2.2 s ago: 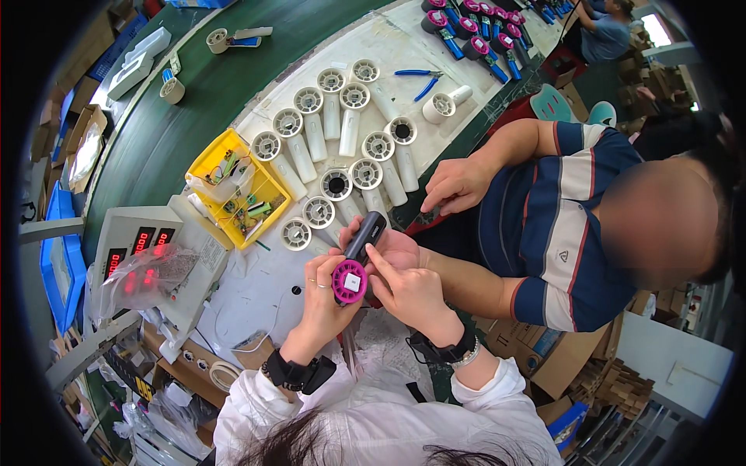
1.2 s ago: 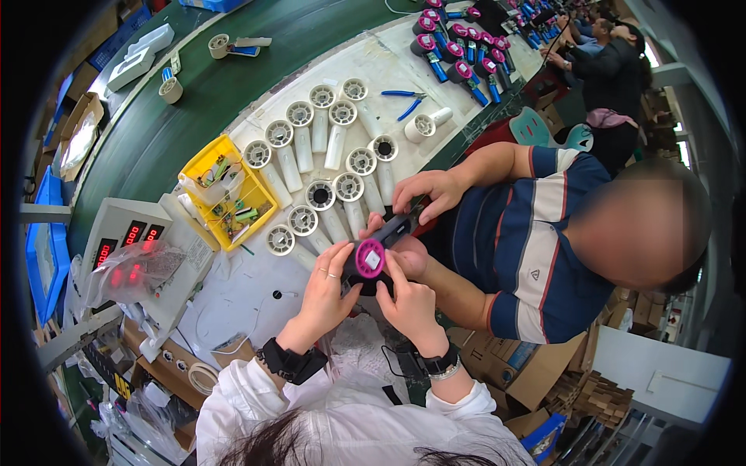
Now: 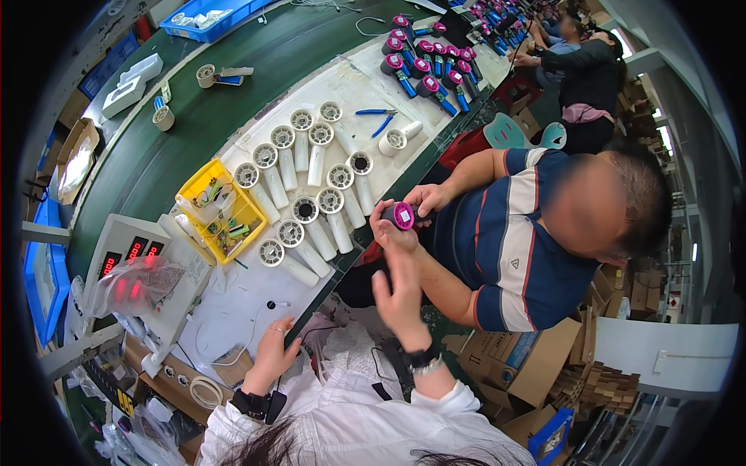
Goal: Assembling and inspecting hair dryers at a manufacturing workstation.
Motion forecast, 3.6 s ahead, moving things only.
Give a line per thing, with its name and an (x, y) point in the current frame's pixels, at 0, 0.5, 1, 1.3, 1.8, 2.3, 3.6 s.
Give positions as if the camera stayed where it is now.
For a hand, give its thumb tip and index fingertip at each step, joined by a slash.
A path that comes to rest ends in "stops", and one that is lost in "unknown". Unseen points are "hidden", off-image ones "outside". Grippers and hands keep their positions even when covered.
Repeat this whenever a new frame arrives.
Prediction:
right hand: (381, 273)/(392, 246) (389, 235)/(418, 209) (390, 238)/(421, 212) (346, 297)/(350, 271) (332, 323)/(324, 302) (326, 329)/(315, 313) (400, 262)/(406, 241)

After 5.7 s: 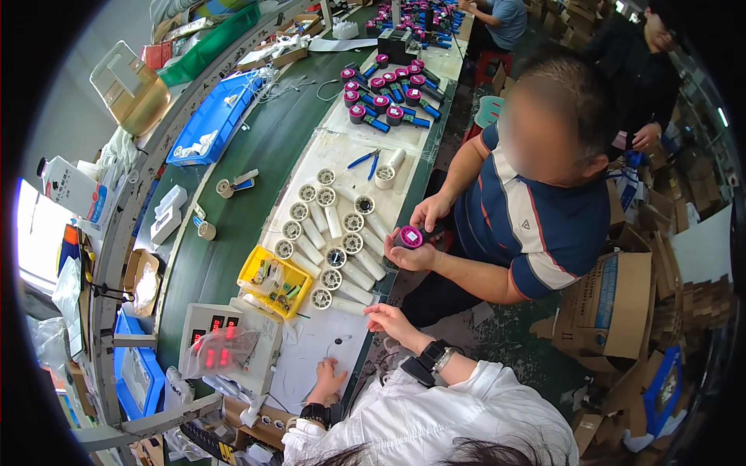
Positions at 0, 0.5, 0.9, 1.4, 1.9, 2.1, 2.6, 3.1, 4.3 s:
dark gray hair dryer with magenta ring: (413, 238) (413, 238) (413, 238) (413, 238) (413, 238) (413, 238) (413, 238) (401, 229) (484, 409)
left hand: (345, 374)/(335, 363) (345, 373)/(334, 363) (345, 373)/(334, 362) (346, 373)/(336, 362) (345, 372)/(334, 362) (345, 370)/(334, 360) (346, 370)/(334, 360) (349, 367)/(337, 358) (446, 432)/(451, 417)

